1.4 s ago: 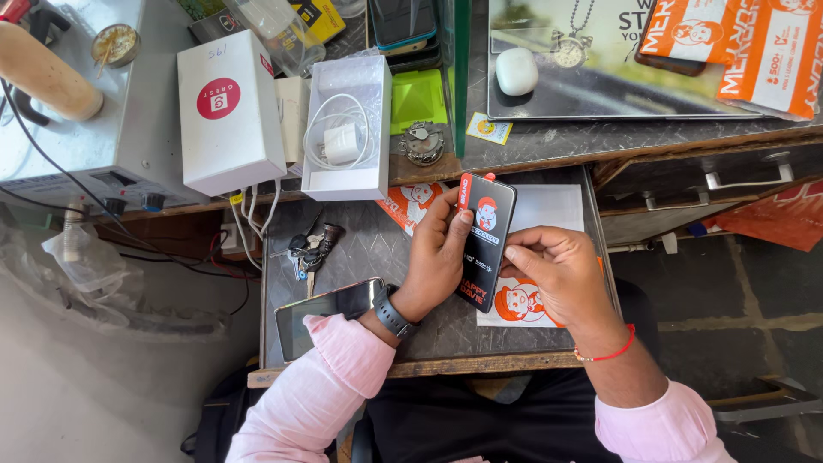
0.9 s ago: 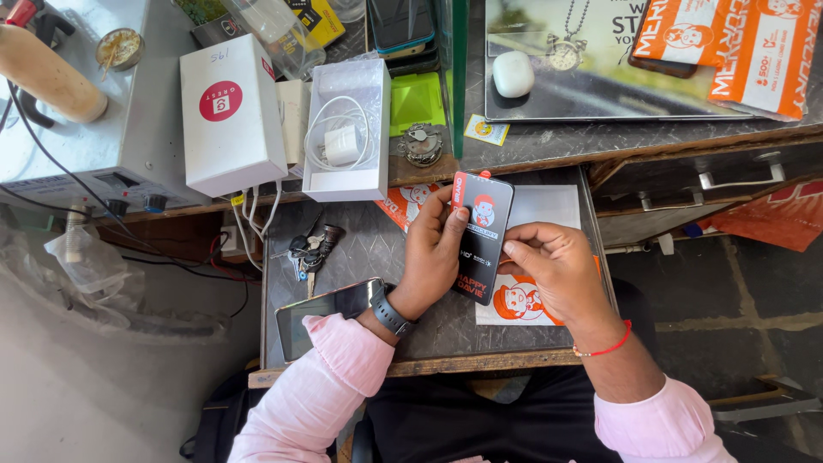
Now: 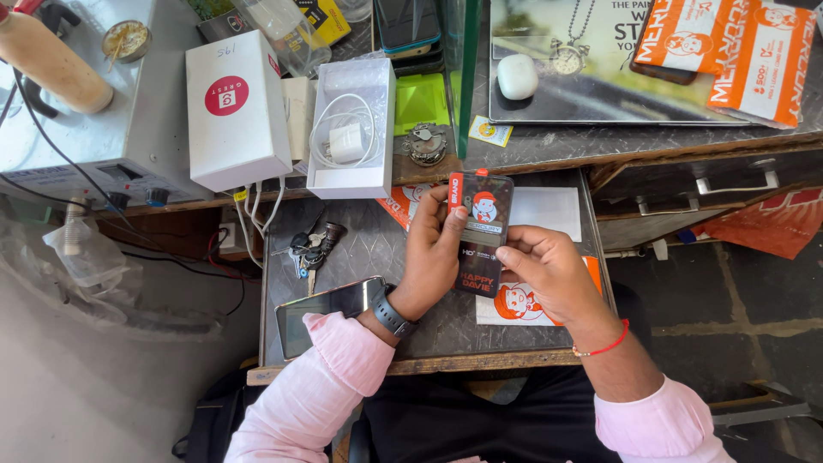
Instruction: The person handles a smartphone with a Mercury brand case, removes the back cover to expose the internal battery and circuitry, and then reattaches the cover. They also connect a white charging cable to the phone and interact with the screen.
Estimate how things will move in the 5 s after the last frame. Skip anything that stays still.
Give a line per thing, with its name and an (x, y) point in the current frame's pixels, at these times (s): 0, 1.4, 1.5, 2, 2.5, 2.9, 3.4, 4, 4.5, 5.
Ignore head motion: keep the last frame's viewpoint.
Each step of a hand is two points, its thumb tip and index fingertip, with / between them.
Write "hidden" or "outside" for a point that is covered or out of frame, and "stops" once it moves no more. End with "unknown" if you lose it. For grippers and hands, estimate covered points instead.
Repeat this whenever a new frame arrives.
smartphone with black and orange Mercury screen film: (480, 235) (503, 222) (506, 222) (503, 221) (512, 224) (509, 223) (505, 222) stops
left hand: (462, 208)/(462, 190) (457, 211)/(512, 218) (458, 212)/(509, 221) (458, 211)/(509, 220) (466, 221)/(515, 225) stops
right hand: (502, 250)/(488, 240) (496, 250)/(510, 223) (512, 237)/(512, 222) (508, 245)/(512, 224) (508, 243)/(515, 227) (518, 242)/(514, 226) (533, 227)/(510, 228) (497, 264)/(509, 215) (497, 263)/(509, 215) (508, 263)/(509, 216)

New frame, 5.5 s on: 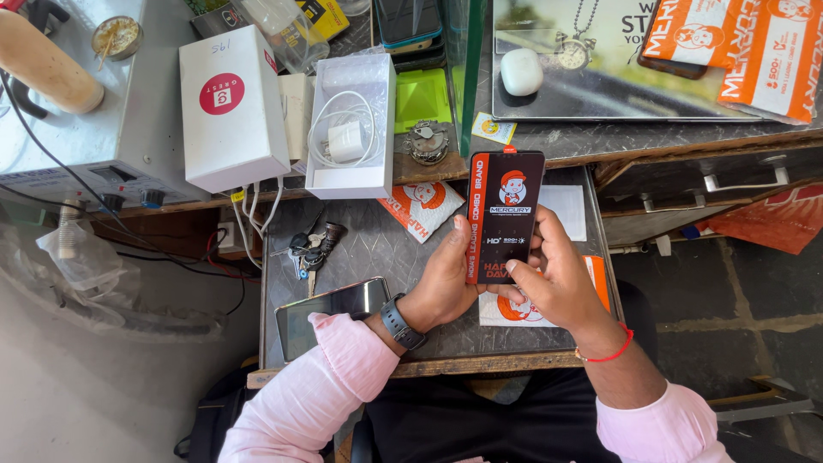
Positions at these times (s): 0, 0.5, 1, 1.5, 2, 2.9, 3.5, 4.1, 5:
smartphone with black and orange Mercury screen film: (504, 219) (507, 220) (508, 220) (508, 221) (519, 230) stops
left hand: (453, 213)/(521, 220) (457, 217)/(523, 225) (456, 215)/(524, 224) (456, 218)/(523, 223) (472, 228)/(527, 237) (470, 227)/(523, 232) (461, 219)/(521, 229) (462, 222)/(520, 227) (467, 221)/(520, 229)
right hand: (513, 263)/(511, 217) (501, 264)/(512, 215) (503, 264)/(514, 214) (512, 261)/(515, 218) (511, 251)/(520, 213) (521, 246)/(516, 215) (517, 270)/(510, 218) (516, 266)/(512, 214) (499, 275)/(506, 211)

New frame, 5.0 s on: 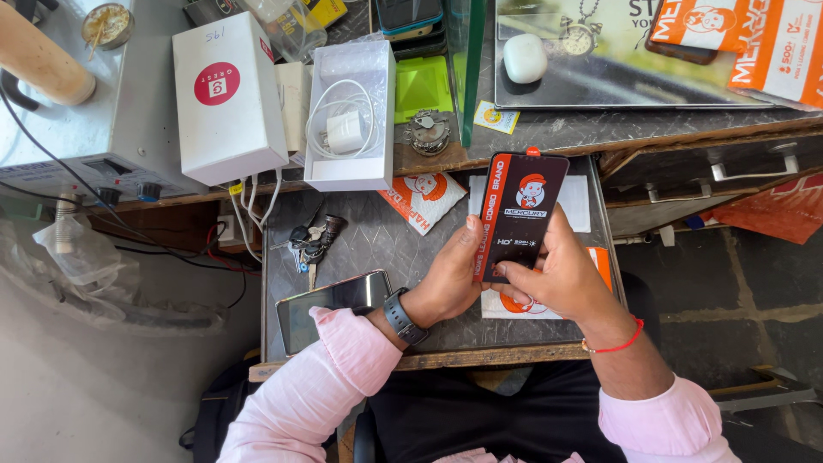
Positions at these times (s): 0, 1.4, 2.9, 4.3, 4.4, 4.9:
left hand: (470, 214)/(523, 221) (467, 215)/(526, 220) (465, 214)/(527, 220) (482, 228)/(536, 226) (482, 229)/(533, 228) (475, 223)/(531, 222)
right hand: (501, 268)/(509, 203) (513, 254)/(516, 209) (524, 250)/(529, 195) (514, 242)/(550, 200) (513, 239)/(552, 201) (513, 247)/(547, 196)

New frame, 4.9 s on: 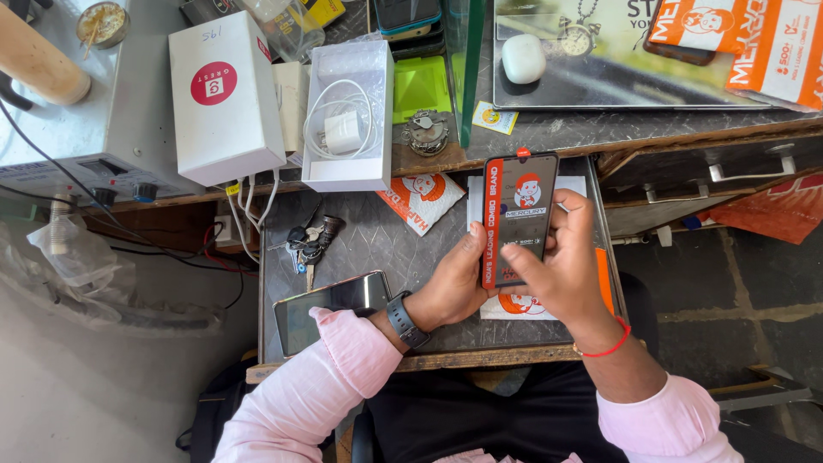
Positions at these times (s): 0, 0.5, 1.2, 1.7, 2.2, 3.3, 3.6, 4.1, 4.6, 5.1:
left hand: (472, 222)/(529, 221) (466, 218)/(530, 218) (463, 216)/(529, 215) (456, 212)/(529, 216) (458, 212)/(524, 214) (470, 216)/(528, 226) (473, 218)/(527, 226) (482, 226)/(531, 240) stops
right hand: (511, 246)/(545, 195) (522, 241)/(539, 190) (496, 264)/(536, 188) (519, 260)/(533, 185) (515, 244)/(567, 165) (543, 228)/(573, 183) (530, 232)/(576, 184) (512, 243)/(544, 188) (535, 240)/(549, 199) (517, 236)/(583, 182)

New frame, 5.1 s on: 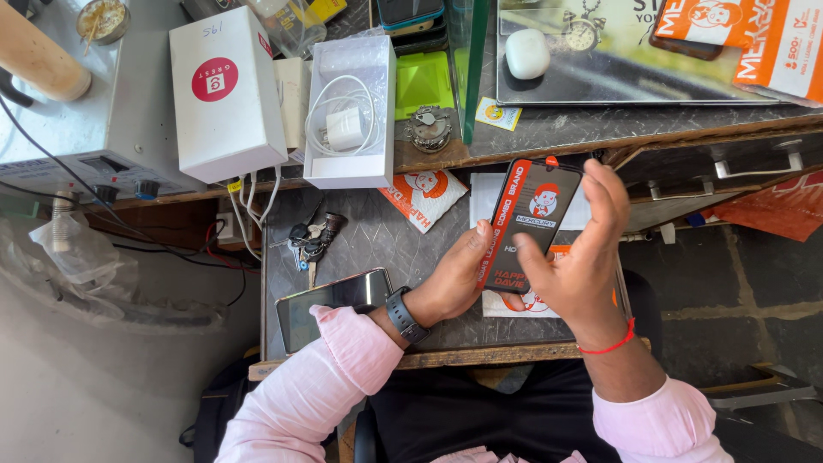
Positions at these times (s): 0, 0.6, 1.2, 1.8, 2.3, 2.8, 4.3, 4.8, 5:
smartphone with black and orange Mercury screen film: (529, 226) (531, 228) (523, 223) (497, 203) (496, 203) (501, 208) (501, 209) (509, 215) (509, 214)
left hand: (479, 222)/(534, 234) (481, 224)/(536, 236) (470, 214)/(536, 224) (451, 204)/(513, 197) (445, 204)/(512, 196) (448, 206)/(516, 202) (447, 204)/(520, 208) (458, 208)/(528, 220) (458, 209)/(525, 221)
right hand: (521, 233)/(588, 178) (516, 242)/(580, 183) (538, 238)/(597, 169) (494, 269)/(522, 176) (492, 273)/(525, 179) (506, 269)/(527, 179) (492, 276)/(536, 178) (497, 278)/(561, 176) (500, 272)/(555, 180)

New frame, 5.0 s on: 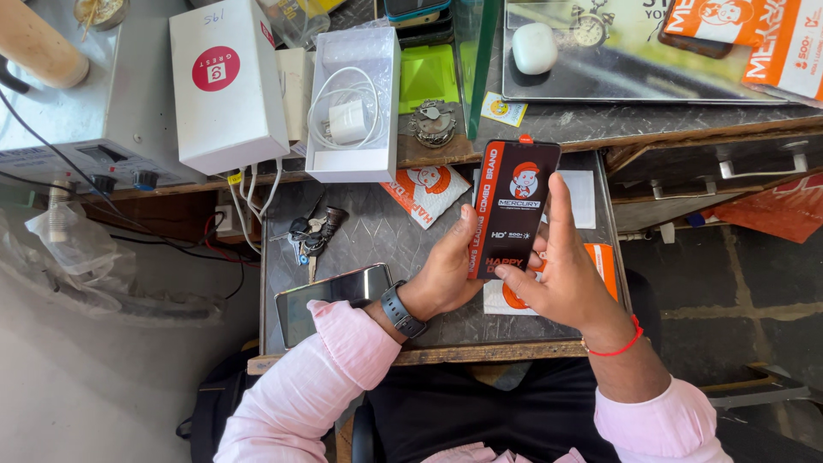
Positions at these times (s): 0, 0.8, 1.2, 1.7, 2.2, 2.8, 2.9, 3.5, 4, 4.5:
smartphone with black and orange Mercury screen film: (514, 211) (526, 223) (523, 221) (524, 221) (523, 220) (525, 222) (524, 221) (523, 219) (508, 208) (509, 209)
left hand: (463, 205)/(530, 217) (478, 213)/(536, 217) (471, 214)/(536, 224) (474, 214)/(538, 225) (473, 214)/(535, 223) (472, 216)/(528, 218) (474, 214)/(535, 226) (472, 213)/(537, 223) (451, 201)/(528, 208) (454, 203)/(527, 211)
right hand: (503, 269)/(562, 176) (511, 250)/(578, 170) (548, 231)/(563, 190) (549, 239)/(546, 216) (556, 227)/(567, 200) (524, 242)/(547, 198) (540, 233)/(566, 196) (556, 222)/(601, 177) (494, 277)/(557, 179) (492, 279)/(549, 186)

